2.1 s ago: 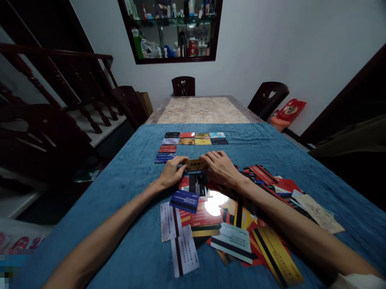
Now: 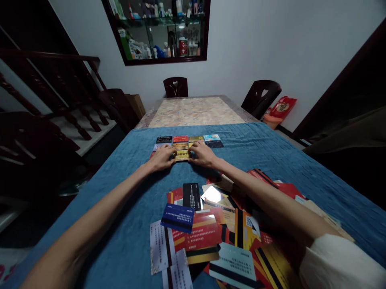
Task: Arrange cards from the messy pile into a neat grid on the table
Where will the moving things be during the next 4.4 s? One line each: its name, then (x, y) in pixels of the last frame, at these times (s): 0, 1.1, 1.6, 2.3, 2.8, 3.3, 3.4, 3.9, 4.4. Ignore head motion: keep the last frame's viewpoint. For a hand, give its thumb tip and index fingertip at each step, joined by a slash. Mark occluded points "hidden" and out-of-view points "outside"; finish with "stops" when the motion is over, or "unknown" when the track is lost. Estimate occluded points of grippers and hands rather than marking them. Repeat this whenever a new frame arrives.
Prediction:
dark blue card with white text: (178, 218) (178, 218) (178, 218) (178, 218) (178, 218) (178, 218) (178, 218) (176, 215) (180, 204)
left hand: (174, 160)/(176, 157) (173, 157)/(175, 158) (173, 157)/(175, 157) (176, 165)/(181, 160) (177, 185)/(183, 179) (176, 192)/(181, 191) (176, 193)/(181, 192) (179, 196)/(181, 200) (174, 194)/(174, 202)
right hand: (189, 160)/(190, 155) (186, 157)/(186, 155) (186, 157)/(187, 155) (190, 158)/(189, 152) (188, 181)/(185, 174) (179, 230)/(181, 208) (179, 237)/(181, 210) (184, 231)/(183, 213) (183, 206)/(188, 210)

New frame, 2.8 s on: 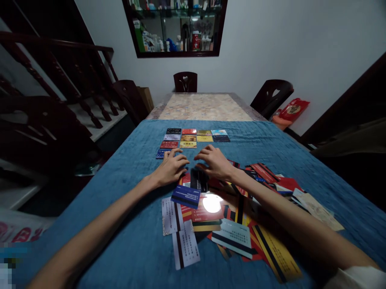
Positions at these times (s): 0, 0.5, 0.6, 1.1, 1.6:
dark blue card with white text: (186, 197) (186, 197) (186, 197) (183, 194) (188, 185)
left hand: (186, 169)/(191, 165) (184, 176)/(188, 176) (184, 176)/(189, 176) (187, 178)/(188, 183) (184, 175)/(183, 183)
right hand: (196, 166)/(193, 161) (187, 204)/(188, 189) (187, 210)/(188, 191) (191, 207)/(190, 193) (191, 186)/(195, 191)

